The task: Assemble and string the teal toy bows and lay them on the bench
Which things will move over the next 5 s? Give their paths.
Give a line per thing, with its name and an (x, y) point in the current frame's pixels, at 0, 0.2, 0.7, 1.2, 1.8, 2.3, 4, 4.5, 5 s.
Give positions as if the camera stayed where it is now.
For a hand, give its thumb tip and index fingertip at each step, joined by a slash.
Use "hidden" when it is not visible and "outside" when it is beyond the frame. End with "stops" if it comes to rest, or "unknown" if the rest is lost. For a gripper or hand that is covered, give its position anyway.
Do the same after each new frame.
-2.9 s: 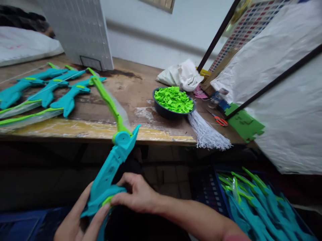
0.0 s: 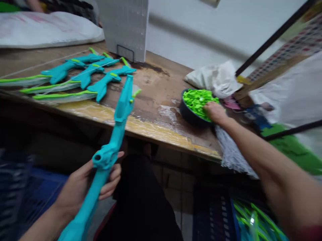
teal and green toy bow: (106, 158) (104, 161) (107, 195) (98, 236) outside outside (124, 178) (109, 203) outside
small green plastic cap: hidden hidden (134, 186) outside outside outside (125, 179) (102, 202) hidden
left hand: (108, 157)/(123, 157) (103, 156)/(117, 179) (87, 196)/(117, 219) outside/(113, 224) unknown
right hand: (200, 108)/(203, 110) (206, 105)/(211, 112) (140, 185)/(142, 192) outside outside outside/(131, 216) (215, 153)/(218, 154) (215, 158)/(220, 169) outside

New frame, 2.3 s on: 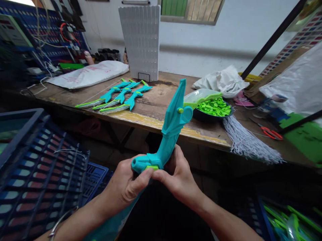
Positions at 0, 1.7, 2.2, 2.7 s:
teal and green toy bow: (150, 164) (153, 146) (147, 157) (165, 195)
small green plastic cap: (152, 168) (154, 147) (143, 156) hidden
left hand: (153, 167)/(153, 171) (154, 157)/(155, 150) (151, 173)/(150, 165) (164, 207)/(166, 193)
right hand: (150, 171)/(161, 148) (223, 142)/(227, 144) (222, 145)/(228, 153) (156, 216)/(153, 222)

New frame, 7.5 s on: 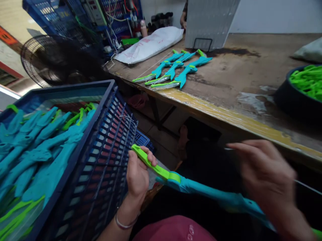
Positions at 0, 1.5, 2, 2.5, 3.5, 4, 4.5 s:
teal and green toy bow: (232, 201) hidden outside outside (194, 227) (191, 219) (190, 216)
white bowstring: (302, 184) (229, 212) hidden (255, 228) (242, 208) (233, 196) (237, 198)
right hand: (224, 148)/(214, 146) (140, 187)/(134, 180) (156, 150)/(152, 166) (169, 167)/(165, 176) (157, 163)/(163, 167) (161, 163)/(163, 169) (167, 159)/(165, 168)

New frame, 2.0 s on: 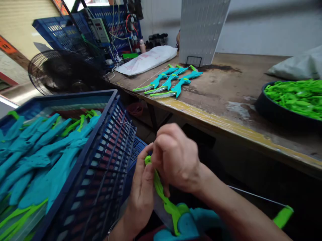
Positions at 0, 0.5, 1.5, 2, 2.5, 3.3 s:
teal and green toy bow: (216, 224) (201, 226) (193, 217) (190, 212) stops
white bowstring: (241, 191) (231, 193) (228, 190) (221, 183) (225, 184) (223, 185)
left hand: (150, 167)/(152, 151) (156, 164)/(158, 167) (158, 164)/(162, 168) (158, 160)/(161, 166) (161, 156)/(163, 164) (161, 156)/(163, 166)
right hand: (160, 144)/(158, 156) (169, 160)/(167, 167) (160, 158)/(164, 163) (162, 161)/(164, 166) (167, 157)/(166, 164) (168, 159)/(166, 165)

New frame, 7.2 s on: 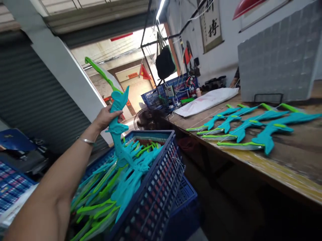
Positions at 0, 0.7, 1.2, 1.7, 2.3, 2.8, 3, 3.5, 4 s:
teal and green toy bow: (116, 130) (269, 226) outside outside outside outside outside outside outside
left hand: (127, 113)/(120, 112) (289, 182)/(257, 170) outside/(292, 196) (295, 211)/(275, 202) outside/(269, 227) outside/(267, 228) outside/(270, 232) outside/(271, 235) outside/(265, 240)

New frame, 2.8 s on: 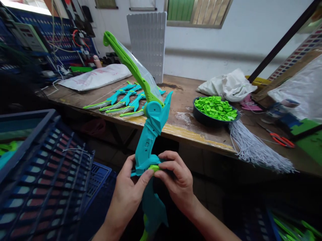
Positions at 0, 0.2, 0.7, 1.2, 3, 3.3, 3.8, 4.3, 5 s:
teal and green toy bow: (147, 167) (146, 169) (148, 171) (148, 174) (78, 169) (68, 198) (74, 205) (80, 202) (112, 183)
small green plastic cap: (154, 167) (152, 170) (154, 172) (155, 176) hidden hidden hidden hidden (105, 196)
small green plastic cap: hidden hidden hidden hidden (173, 113) (96, 179) (88, 197) (88, 199) (122, 175)
left hand: (153, 166)/(147, 158) (153, 170)/(148, 160) (155, 172)/(148, 161) (152, 173)/(147, 166) (75, 153)/(89, 148) (47, 185)/(77, 170) (33, 224)/(85, 178) (45, 212)/(91, 175) (92, 180)/(111, 162)
right hand: (156, 172)/(158, 170) (155, 176)/(156, 170) (157, 180)/(158, 174) (151, 178)/(156, 170) (167, 122)/(167, 126) (98, 189)/(95, 193) (86, 213)/(85, 216) outside/(81, 211) (112, 208)/(121, 187)

